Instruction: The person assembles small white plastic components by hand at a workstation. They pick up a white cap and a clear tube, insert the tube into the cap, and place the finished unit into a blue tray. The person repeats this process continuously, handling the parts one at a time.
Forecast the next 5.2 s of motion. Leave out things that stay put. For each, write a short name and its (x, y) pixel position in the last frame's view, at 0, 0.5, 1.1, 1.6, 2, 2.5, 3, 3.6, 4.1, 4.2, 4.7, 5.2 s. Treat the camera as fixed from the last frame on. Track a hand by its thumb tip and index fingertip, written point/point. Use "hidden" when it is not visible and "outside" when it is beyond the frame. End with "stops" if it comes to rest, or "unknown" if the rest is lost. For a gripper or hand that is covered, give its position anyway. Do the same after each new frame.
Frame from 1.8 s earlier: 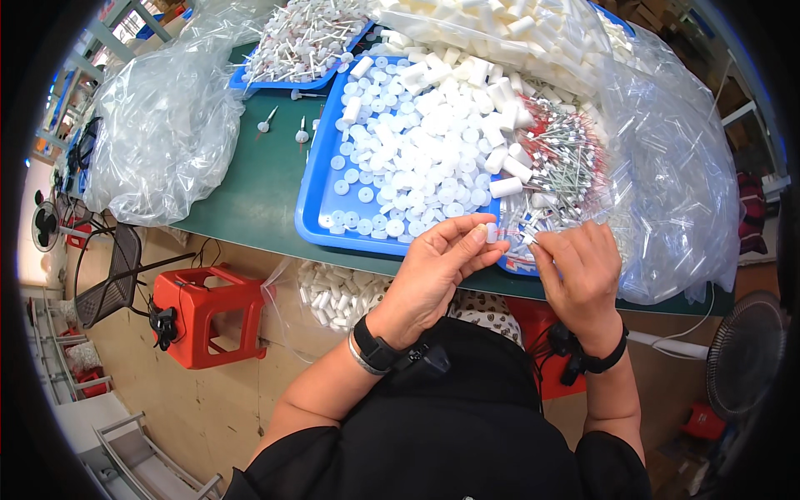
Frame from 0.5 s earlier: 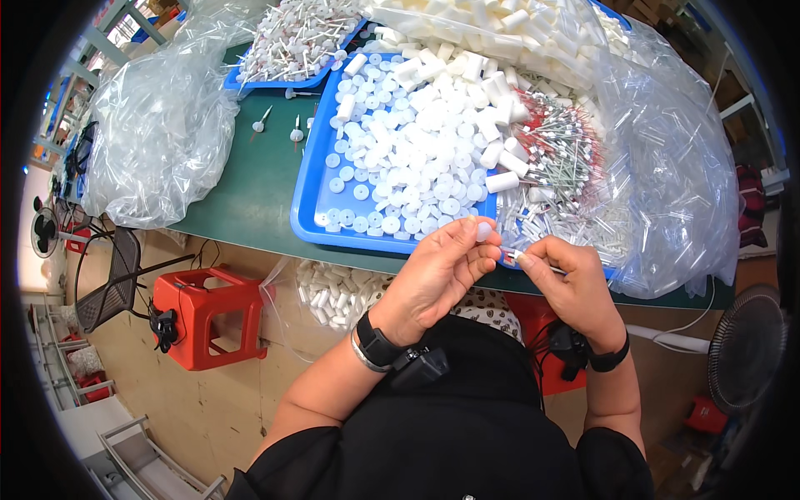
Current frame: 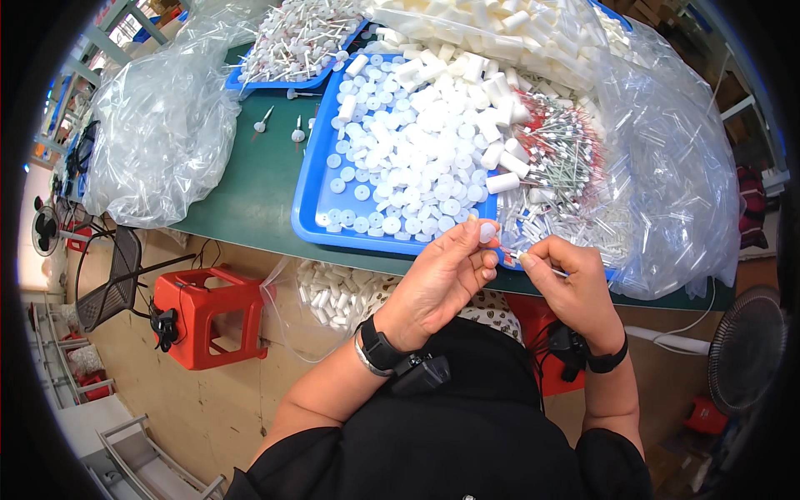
translucent white round cap: (488, 232) (489, 233) (503, 247) (503, 244) (472, 219) (472, 212) (492, 227) (495, 239) (257, 139) (259, 138) (260, 158) (260, 158)
metal pin with red wires: (516, 255) (519, 249) (514, 252) (510, 249) (495, 237) (494, 223) (508, 235) (502, 243) (272, 141) (274, 137) (274, 150) (274, 150)
small clear tube: hidden hidden hidden hidden hidden (527, 231) (517, 238) (359, 169) (280, 141) (281, 138) (281, 146) (281, 146)
left hand: (470, 219)/(492, 229) (476, 226)/(492, 224) (494, 246)/(511, 243) (492, 241)/(506, 238) (460, 215)/(477, 212) (460, 208)/(476, 202) (483, 225)/(496, 217) (488, 239)/(499, 231) (252, 137)/(257, 137) (257, 139)/(258, 139) (454, 227)/(462, 204) (456, 224)/(457, 212)
right hand: (525, 260)/(530, 263) (528, 259)/(535, 259) (515, 265)/(520, 263) (516, 255)/(513, 252) (531, 219)/(534, 222) (536, 240)/(537, 234) (525, 241)/(525, 241) (503, 258)/(507, 245) (565, 226)/(566, 216) (560, 225)/(560, 216) (571, 202)/(561, 195) (559, 211)/(566, 198)

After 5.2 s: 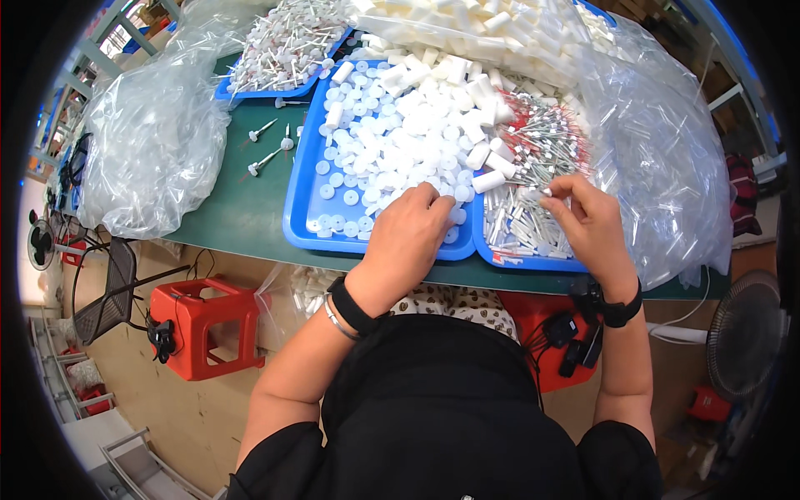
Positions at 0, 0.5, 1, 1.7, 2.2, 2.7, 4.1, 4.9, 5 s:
translucent white round cap: hidden hidden hidden (465, 229) (469, 232) (487, 238) (460, 213) (463, 201) (466, 204)
metal pin with red wires: (545, 192) (521, 224) (521, 223) (510, 236) (506, 239) (494, 239) (481, 222) (484, 212) (485, 213)
left hand: (444, 224)/(445, 212) (438, 207)/(445, 191) (459, 204)/(454, 189) (454, 216)/(475, 215) (462, 225)/(480, 219) (476, 235)/(494, 233) (446, 204)/(461, 202) (450, 195)/(464, 194) (453, 197)/(465, 195)
right hand: (546, 206)/(553, 194) (530, 228)/(535, 223) (533, 229)/(537, 225) (517, 242)/(518, 243) (518, 244)/(522, 245) (505, 253)/(509, 248) (533, 231)/(536, 226) (529, 235)/(526, 222) (527, 237)/(524, 224)

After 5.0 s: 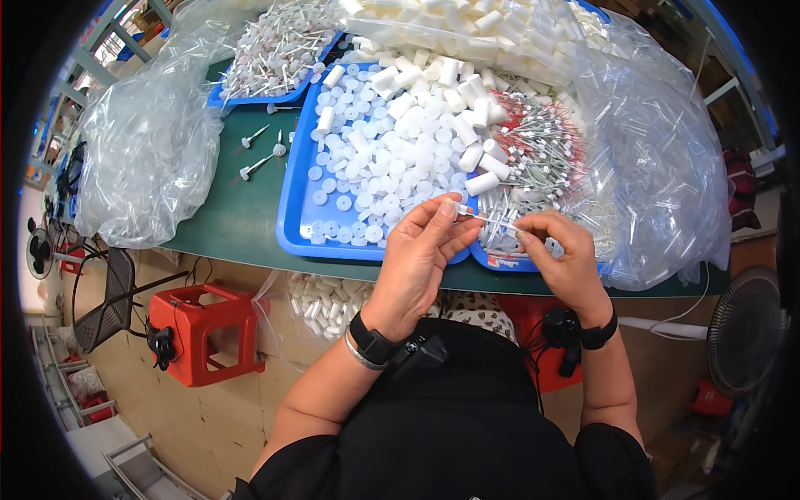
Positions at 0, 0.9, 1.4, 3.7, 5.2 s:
translucent white round cap: (459, 209) (255, 148) (246, 151) stops
metal pin with red wires: (479, 217) (267, 140) (250, 141) stops
small clear tube: (506, 225) (273, 136) (254, 133) stops
metal pin with red wires: hidden hidden hidden (506, 246) (478, 233)
left hand: (446, 201)/(459, 199) (241, 150)/(246, 145) (437, 226)/(441, 200) (456, 222)/(471, 211) (447, 212)/(462, 210)
right hand: (522, 239)/(519, 227) (564, 204)/(558, 197) (548, 201)/(548, 192) (521, 255)/(521, 243) (525, 239)/(528, 237)

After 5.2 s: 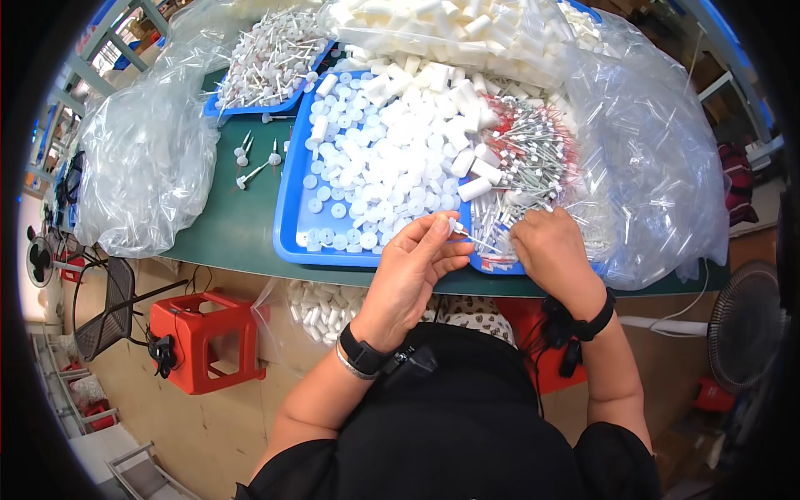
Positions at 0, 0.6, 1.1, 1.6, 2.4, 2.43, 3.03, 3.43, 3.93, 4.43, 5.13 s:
translucent white round cap: (451, 224) (451, 224) (450, 221) (468, 217) (479, 213) (481, 213) (562, 230) (484, 212) (246, 144) (277, 118) (277, 118)
metal pin with red wires: (471, 237) (469, 232) (469, 230) (488, 228) (498, 224) (499, 224) (573, 244) (487, 227) (258, 150) (280, 129) (280, 129)
small clear tube: hidden hidden hidden (512, 238) (517, 235) (519, 235) (580, 255) (489, 240) (266, 153) (282, 136) (282, 136)
metal pin with red wires: hidden hidden hidden hidden hidden hidden hidden hidden hidden (556, 175) (509, 206)
left hand: (440, 217)/(455, 215) (440, 216)/(456, 215) (438, 211)/(454, 210) (454, 209)/(468, 208) (463, 202)/(475, 203) (466, 203)/(477, 204) (539, 225)/(548, 199) (470, 211)/(482, 201) (233, 162)/(235, 161) (432, 222)/(439, 203) (420, 214)/(424, 198)
right hand: (519, 242)/(522, 240) (522, 236)/(525, 237) (524, 229)/(528, 227) (520, 245)/(521, 232) (529, 245)/(529, 234) (530, 245)/(530, 235) (579, 225)/(559, 253) (492, 237)/(490, 231) (539, 182)/(547, 184) (549, 179)/(554, 175) (511, 216)/(514, 210)

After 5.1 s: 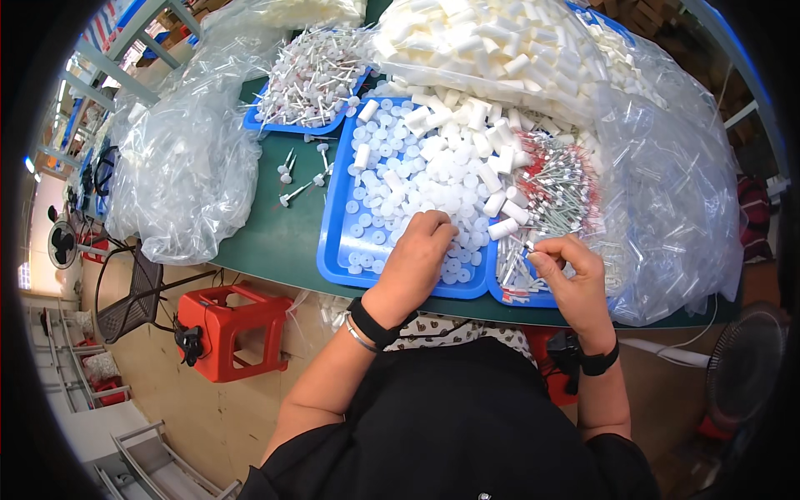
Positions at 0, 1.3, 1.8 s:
metal pin with red wires: (531, 249) (505, 263) (512, 266)
left hand: (451, 245)/(456, 232) (492, 258)/(498, 255) (479, 250)/(492, 239)
right hand: (532, 258)/(536, 252) (512, 280)/(508, 269) (520, 269)/(517, 270)

